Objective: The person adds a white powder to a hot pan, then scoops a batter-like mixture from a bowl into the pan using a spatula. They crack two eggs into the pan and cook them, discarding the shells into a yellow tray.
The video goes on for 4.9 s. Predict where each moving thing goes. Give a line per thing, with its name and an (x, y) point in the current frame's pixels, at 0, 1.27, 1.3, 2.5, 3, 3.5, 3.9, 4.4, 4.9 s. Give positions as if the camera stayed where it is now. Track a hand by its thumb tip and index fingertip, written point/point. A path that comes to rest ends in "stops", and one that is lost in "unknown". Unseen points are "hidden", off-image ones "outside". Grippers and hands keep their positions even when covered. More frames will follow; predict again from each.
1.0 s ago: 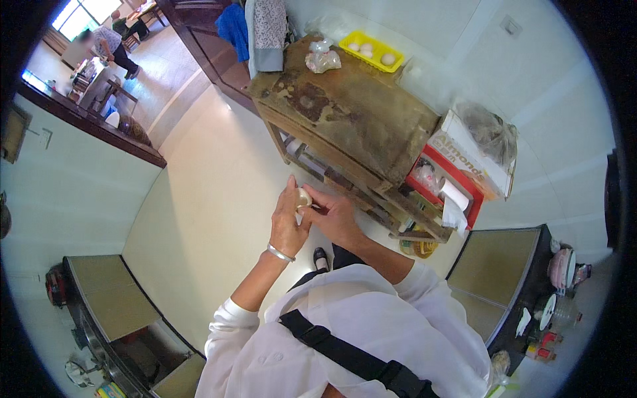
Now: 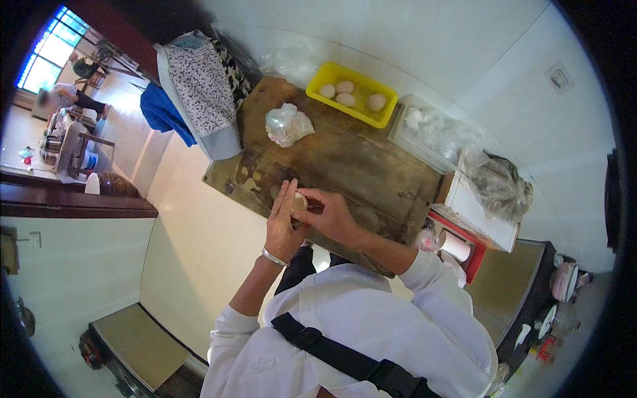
eggshell: (299, 203) (357, 78) (356, 77) (336, 71) (333, 75) stops
left hand: (304, 217)/(295, 180) (254, 206)/(250, 184) (253, 206)/(248, 185) (251, 217)/(247, 197) (246, 224)/(240, 205) (243, 226)/(238, 206) (253, 220)/(252, 203) (295, 225)/(297, 239) (342, 321)/(338, 322)
right hand: (296, 214)/(296, 195) (364, 81)/(367, 77) (363, 80)/(367, 76) (337, 77)/(344, 66) (336, 80)/(342, 71) (335, 76)/(342, 67) (369, 102)/(376, 95) (372, 206)/(379, 196) (379, 348)/(388, 342)

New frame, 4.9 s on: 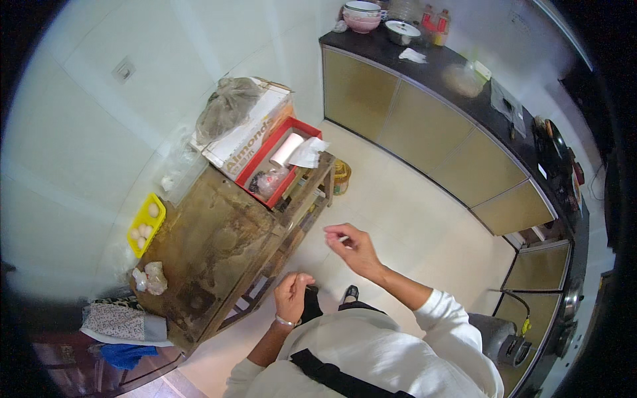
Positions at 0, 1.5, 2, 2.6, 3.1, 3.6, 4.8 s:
white paper tissue: (412, 56) (412, 56) (412, 56) (390, 67) (482, 102) (534, 188) (556, 202)
left hand: (301, 275)/(307, 278) (433, 119)/(430, 112) (416, 60)/(413, 58) (384, 67)/(385, 63) (483, 100)/(483, 104) (535, 179)/(540, 180) (560, 198)/(560, 200)
right hand: (328, 241)/(325, 230) (494, 178)/(493, 175) (499, 147)/(498, 146) (482, 111)/(480, 110) (498, 111)/(500, 108) (530, 181)/(531, 176) (578, 242)/(578, 243)

